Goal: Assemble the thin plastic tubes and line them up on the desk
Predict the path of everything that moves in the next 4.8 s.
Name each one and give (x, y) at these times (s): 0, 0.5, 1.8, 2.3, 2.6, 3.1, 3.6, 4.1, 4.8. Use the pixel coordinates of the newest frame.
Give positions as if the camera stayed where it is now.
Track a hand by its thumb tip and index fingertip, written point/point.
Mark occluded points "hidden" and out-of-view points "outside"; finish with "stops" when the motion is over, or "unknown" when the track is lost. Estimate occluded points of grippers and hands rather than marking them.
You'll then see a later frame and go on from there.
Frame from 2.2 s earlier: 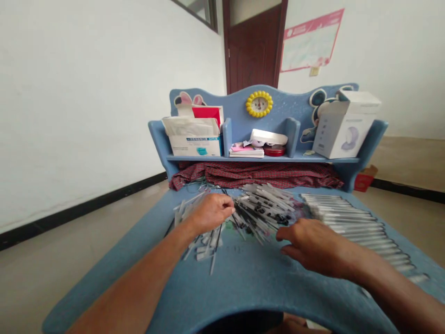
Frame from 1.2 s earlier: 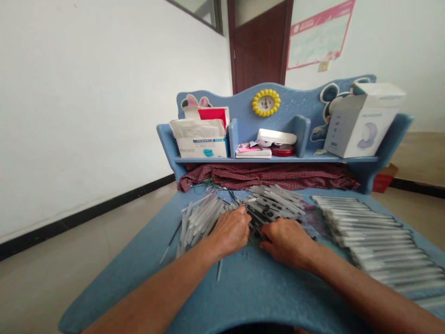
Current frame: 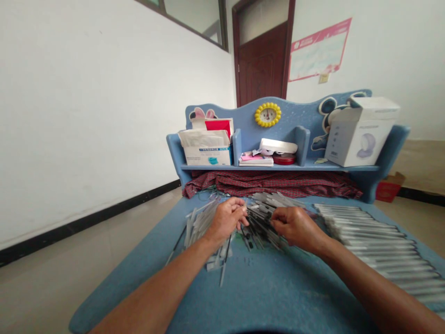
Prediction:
thin ink refill: (266, 218) (270, 214) (273, 209) (272, 211) (272, 211) (271, 212) (271, 209) (275, 205) (276, 200)
left hand: (247, 209)/(246, 206) (249, 212)/(249, 208) (250, 212)/(248, 211) (240, 207)/(241, 208) (243, 202)/(244, 202) (242, 198)/(243, 199) (244, 198)/(245, 197) (248, 200)/(250, 199) (253, 194)/(254, 193)
right hand: (275, 222)/(274, 231) (277, 218)/(277, 223) (283, 213)/(279, 214) (278, 215)/(277, 216) (277, 215)/(276, 215) (273, 214)/(274, 213) (275, 208)/(276, 207) (279, 203)/(281, 203) (278, 199)/(279, 201)

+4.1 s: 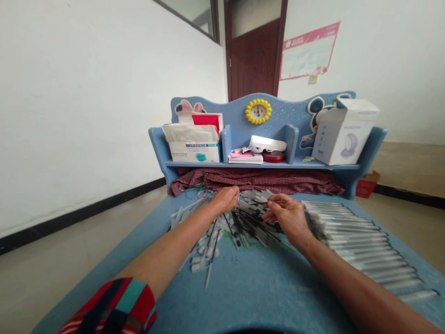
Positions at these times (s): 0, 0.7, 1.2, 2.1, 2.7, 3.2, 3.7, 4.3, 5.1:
translucent plastic pen tube: hidden hidden hidden (273, 192) (271, 215) (271, 227) (271, 236) stops
left hand: (237, 199)/(239, 198) (242, 193)/(243, 192) (246, 198)/(245, 199) (250, 206)/(249, 205) (267, 237)/(265, 234) (264, 250)/(272, 246) unknown
right hand: (267, 202)/(269, 201) (266, 198)/(266, 200) (263, 203)/(263, 204) (289, 180)/(289, 185) (271, 204)/(275, 209) (271, 221)/(276, 223) (272, 232)/(276, 233) (271, 230)/(279, 233) (268, 227)/(269, 228)

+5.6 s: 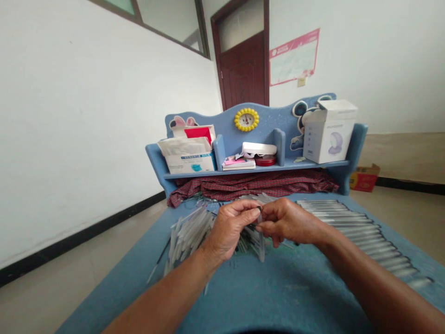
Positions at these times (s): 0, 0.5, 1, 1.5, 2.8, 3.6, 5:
left hand: (260, 212)/(263, 210) (260, 213)/(262, 209) (260, 214)/(264, 210) (262, 212)/(263, 213) (258, 213)/(262, 217) (258, 215)/(265, 219) (258, 213)/(264, 213)

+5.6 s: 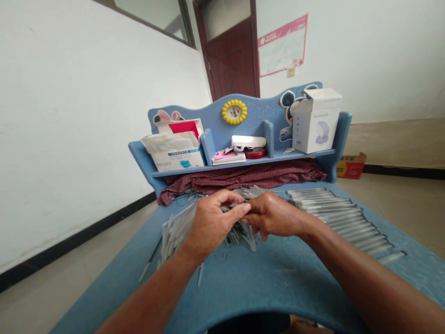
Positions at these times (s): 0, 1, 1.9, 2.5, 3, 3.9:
left hand: (247, 206)/(248, 204) (246, 207)/(249, 208) (247, 207)/(250, 207) (246, 207)/(251, 206) (246, 207)/(247, 206) (247, 216)/(249, 218)

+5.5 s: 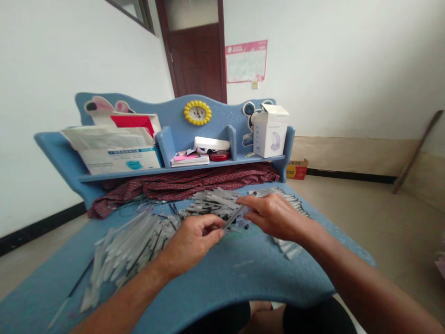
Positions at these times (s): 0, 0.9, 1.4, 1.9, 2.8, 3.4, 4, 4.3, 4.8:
translucent plastic pen tube: (234, 217) (284, 263) stops
translucent plastic pen tube: hidden hidden hidden hidden (192, 230) (192, 215) (195, 220) (199, 233) (202, 234)
thin ink refill: hidden hidden hidden hidden hidden (232, 212) (231, 214) (235, 218) (232, 223)
left hand: (223, 232)/(230, 232) (203, 214)/(207, 214) (211, 237)/(214, 243) (210, 237)/(215, 239) (200, 208)/(203, 201) (195, 213)/(205, 207) (199, 221)/(207, 220) (203, 234)/(206, 240) (205, 237)/(205, 245)
right hand: (247, 215)/(241, 208) (299, 217)/(293, 219) (240, 232)/(240, 235) (233, 221)/(231, 227) (227, 234)/(230, 232) (248, 212)/(250, 219) (251, 212)/(255, 218) (254, 210)/(256, 217) (248, 216)/(252, 224)

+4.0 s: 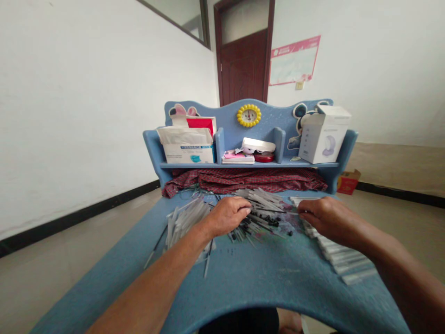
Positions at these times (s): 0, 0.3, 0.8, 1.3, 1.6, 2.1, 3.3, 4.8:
translucent plastic pen tube: (244, 210) (249, 222) (251, 224) (251, 213) (254, 217) (252, 217) (255, 217) (264, 223)
small black pen end cap: hidden hidden hidden hidden hidden (267, 207) (266, 214) (271, 222)
left hand: (249, 211)/(254, 212) (253, 224)/(254, 230) (254, 226)/(253, 234) (260, 212)/(261, 219) (262, 214)/(262, 221) (262, 217)/(262, 225) (266, 219)/(266, 228) (272, 228)/(271, 233)
right hand: (302, 213)/(304, 221) (305, 212)/(306, 220) (299, 217)/(302, 226) (293, 221)/(291, 226) (295, 231)/(290, 236) (270, 208)/(269, 208) (268, 213)/(266, 213) (270, 226)/(281, 237)

